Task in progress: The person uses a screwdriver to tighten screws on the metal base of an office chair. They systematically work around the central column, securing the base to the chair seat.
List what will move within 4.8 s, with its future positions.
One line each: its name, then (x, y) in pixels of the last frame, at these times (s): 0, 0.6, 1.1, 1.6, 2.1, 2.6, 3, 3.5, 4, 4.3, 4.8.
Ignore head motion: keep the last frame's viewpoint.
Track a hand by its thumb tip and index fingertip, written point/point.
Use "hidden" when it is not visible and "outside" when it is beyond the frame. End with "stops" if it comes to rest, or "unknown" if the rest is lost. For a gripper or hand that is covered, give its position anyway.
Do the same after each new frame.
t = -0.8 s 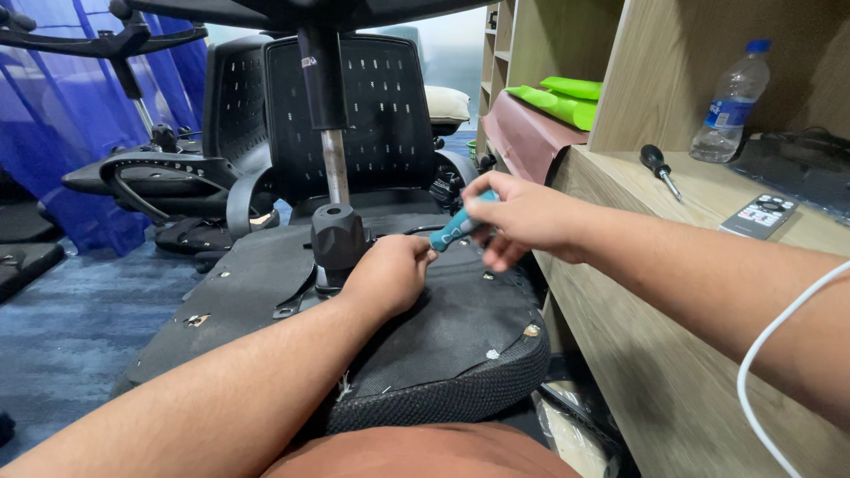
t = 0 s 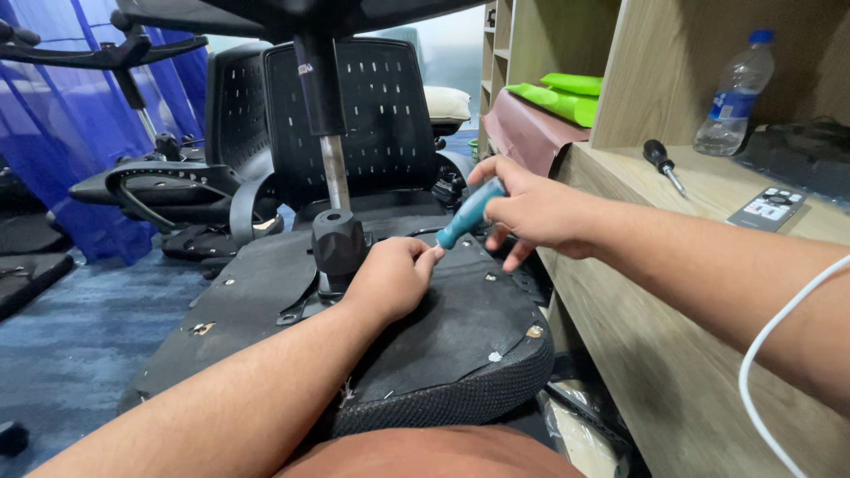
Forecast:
teal-handled screwdriver: (464, 219) (462, 231) (461, 227) (459, 226) (458, 223) (461, 230) (461, 228) (467, 242) (460, 232) (462, 229) (469, 231)
right hand: (481, 200)/(470, 188) (474, 208)/(478, 209) (488, 200)/(476, 185) (491, 194)/(480, 198) (479, 194)/(477, 197) (490, 204)/(487, 212) (497, 210)/(490, 205) (482, 206)/(476, 188) (481, 208)/(476, 205) (489, 210)/(475, 205) (489, 184)/(481, 194)

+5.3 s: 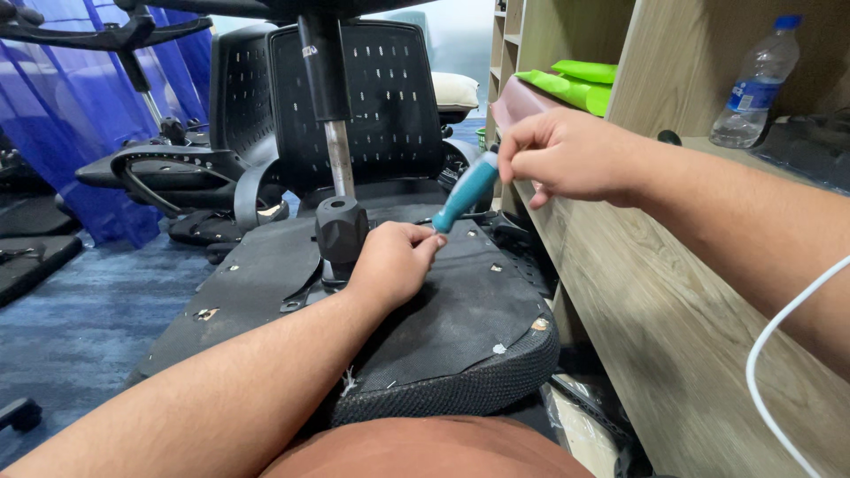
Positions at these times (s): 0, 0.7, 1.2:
right hand: (500, 170)/(495, 180) (495, 169)/(489, 162) (490, 177)/(489, 173)

